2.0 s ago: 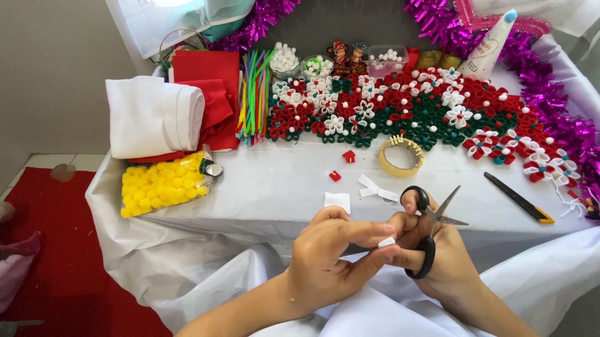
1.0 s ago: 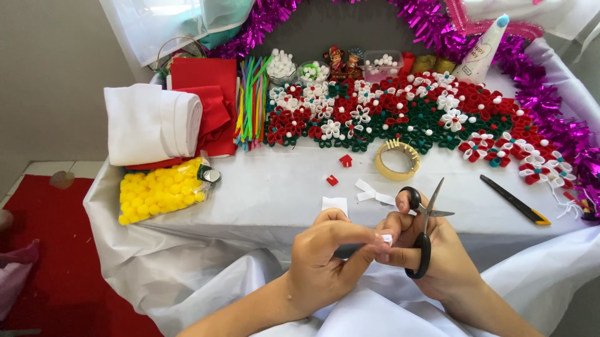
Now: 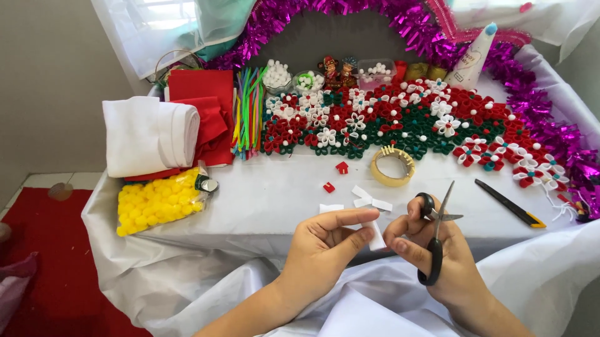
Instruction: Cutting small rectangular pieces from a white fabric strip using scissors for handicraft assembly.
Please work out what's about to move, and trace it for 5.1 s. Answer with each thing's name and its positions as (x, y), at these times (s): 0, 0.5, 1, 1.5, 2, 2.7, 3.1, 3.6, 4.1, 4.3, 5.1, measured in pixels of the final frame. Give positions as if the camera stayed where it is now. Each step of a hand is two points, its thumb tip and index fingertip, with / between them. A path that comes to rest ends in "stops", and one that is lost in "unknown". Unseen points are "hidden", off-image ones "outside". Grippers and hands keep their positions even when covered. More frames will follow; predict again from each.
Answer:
black-handled scissors: (438, 222) (433, 229) (417, 250) (382, 270) (386, 266) (385, 264) (390, 272) stops
small folded white fabric strip: (375, 236) (374, 236) (350, 212) (351, 213) (355, 212) (359, 221) (370, 241) stops
left hand: (371, 233)/(377, 215) (372, 238)/(375, 216) (344, 215)/(347, 195) (347, 217)/(350, 196) (353, 226)/(353, 201) (357, 235)/(357, 216) (368, 251)/(371, 239) (367, 252)/(369, 241) (368, 250)/(372, 238) (367, 250)/(371, 240) (370, 254)/(376, 243)
right hand: (397, 242)/(414, 221) (388, 249)/(410, 223) (403, 289)/(371, 252) (390, 306)/(354, 294) (395, 298)/(355, 292) (402, 296)/(363, 295) (406, 306)/(375, 303) (401, 302)/(384, 313) (395, 297)/(385, 310) (394, 296)/(387, 312) (397, 297)/(390, 310)

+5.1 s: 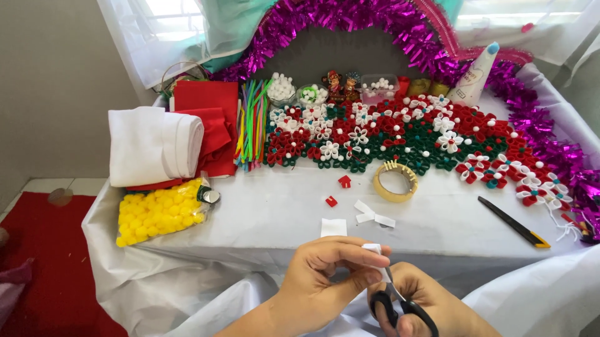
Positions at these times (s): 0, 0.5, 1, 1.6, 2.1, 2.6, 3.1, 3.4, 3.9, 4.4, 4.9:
black-handled scissors: (394, 292) (399, 291) (438, 276) (437, 247) (420, 262) (395, 267) (398, 269) (459, 262) (458, 279) (450, 266) (444, 260)
small folded white fabric strip: (379, 261) (383, 264) (371, 258) (383, 256) (366, 253) (366, 259) (371, 263) (381, 266) (371, 272) (376, 263) (380, 250)
left hand: (377, 274)/(384, 264) (384, 280)/(394, 276) (371, 272)/(369, 246) (383, 276)/(375, 234) (373, 256)/(369, 251) (373, 260)/(367, 260) (378, 263)/(374, 261) (386, 274)/(361, 224) (382, 281)/(367, 229) (377, 269)/(359, 235) (386, 284)/(379, 269)
right hand: (407, 322)/(397, 333) (421, 326)/(389, 332) (449, 310)/(375, 277) (380, 262)/(416, 236) (378, 283)/(396, 251) (371, 287)/(406, 270) (377, 280)/(417, 274) (399, 290)/(432, 246) (394, 277)/(438, 251) (389, 271)/(427, 246) (386, 264)/(423, 244)

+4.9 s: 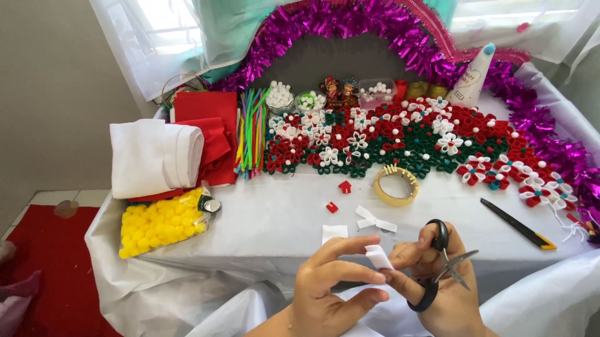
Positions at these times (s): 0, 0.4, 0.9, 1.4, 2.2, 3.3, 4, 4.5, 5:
black-handled scissors: (444, 266) (431, 260) (386, 285) (386, 286) (385, 293) (397, 304) (394, 301) (435, 225) (430, 227)
small folded white fabric strip: (379, 257) (371, 256) (354, 237) (360, 239) (366, 253) (375, 270) (377, 272) (320, 218) (323, 211)
left hand: (384, 294)/(377, 278) (367, 258)/(363, 240) (354, 244)/(351, 216) (361, 248)/(356, 221) (365, 262)/(360, 239) (379, 286)/(373, 277) (377, 286)/(375, 274) (324, 225)/(309, 211) (325, 216)/(308, 192)
right hand: (386, 271)/(423, 250) (377, 283)/(408, 246) (392, 324)/(359, 296) (399, 313)/(361, 308) (390, 317)/(383, 330) (392, 325)/(391, 330) (400, 322)/(405, 327) (419, 228)/(410, 238) (412, 228)/(410, 237)

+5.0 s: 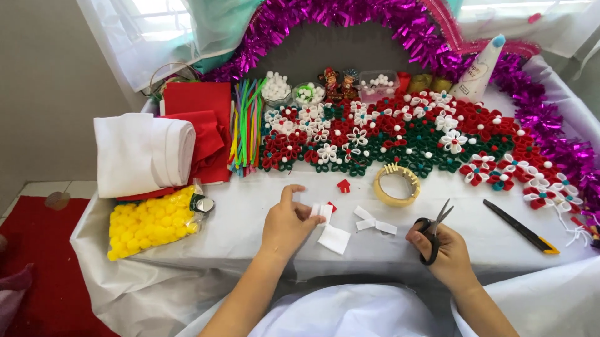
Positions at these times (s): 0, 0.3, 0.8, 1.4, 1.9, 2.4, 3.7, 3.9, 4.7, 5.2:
black-handled scissors: (432, 230) (436, 233) (432, 236) (435, 234) (435, 233) (466, 220) (464, 291) (461, 290) (463, 322) (457, 334)
small white fabric square: (334, 239) (335, 239) (344, 245) (345, 229) (334, 223) (337, 216) (378, 296) (377, 298) (382, 313) (379, 311)
left hand: (323, 218)/(305, 193) (334, 241)/(334, 228) (346, 245)/(341, 247) (337, 230)/(336, 233) (327, 238)/(341, 231) (326, 214)/(326, 205) (375, 290)/(376, 278) (372, 289)/(375, 280) (371, 303)/(377, 293) (372, 294)/(371, 289)
right hand: (413, 231)/(411, 239) (414, 234)/(410, 238) (408, 238)/(409, 241) (411, 235)/(411, 236) (412, 235)/(411, 236) (429, 223)/(446, 212) (395, 290)/(434, 266) (390, 288)/(434, 267) (399, 303)/(447, 285) (398, 309)/(446, 295)

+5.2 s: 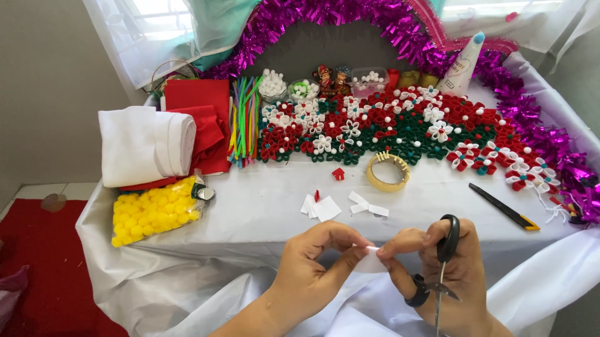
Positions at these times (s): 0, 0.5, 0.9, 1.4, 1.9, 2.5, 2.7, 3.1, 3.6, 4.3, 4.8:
black-handled scissors: (439, 279) (439, 282) (444, 281) (436, 256) (431, 252) (436, 252) (437, 256) (450, 250) (426, 246) (393, 281) (392, 279)
small white fabric square: (370, 259) (373, 254) (376, 257) (371, 263) (374, 268) (383, 265) (378, 257) (371, 255) (371, 253) (357, 225) (361, 226)
left hand: (365, 249)/(363, 244) (373, 268)/(369, 254) (371, 266)/(372, 258) (380, 269)/(363, 234) (381, 268)/(369, 239) (367, 264)/(391, 277) (371, 262)/(386, 264) (372, 254)/(376, 234) (370, 254)/(380, 239) (354, 231)/(357, 203) (360, 237)/(360, 203)
right hand: (389, 264)/(429, 245) (382, 273)/(430, 246) (386, 269)/(432, 247) (378, 267)/(415, 238) (376, 271)/(405, 238) (381, 271)/(410, 236) (380, 274)/(412, 239) (400, 263)/(414, 237) (375, 268)/(407, 237) (408, 315)/(358, 317) (410, 305)/(364, 314)

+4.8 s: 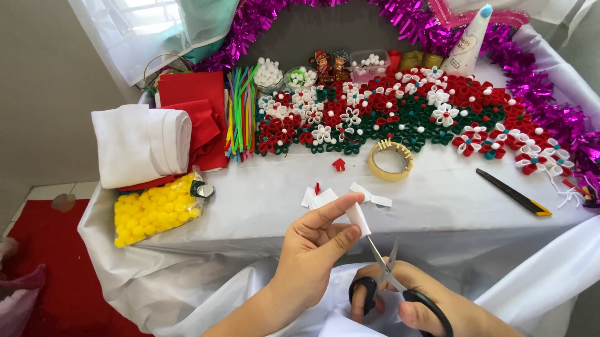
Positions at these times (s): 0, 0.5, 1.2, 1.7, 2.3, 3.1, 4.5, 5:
black-handled scissors: (388, 276) (451, 256) (457, 261) (451, 269) (442, 307) (458, 246) (437, 252) (440, 254)
small white fabric square: (358, 220) (367, 235) (384, 264) (379, 273) (387, 262) (385, 264) (377, 279) (378, 280)
left hand: (357, 232)/(357, 196) (369, 253)/(344, 218) (393, 289)/(375, 236) (390, 276)/(379, 267) (370, 252)/(367, 257) (375, 267)/(368, 266) (374, 273)/(370, 278) (373, 276)/(366, 278)
right hand: (405, 307)/(362, 311) (400, 273)/(407, 246) (391, 272)/(429, 243) (388, 276)/(425, 246) (393, 275)/(432, 291) (400, 269)/(422, 231) (389, 266)/(421, 239) (389, 271)/(419, 239)

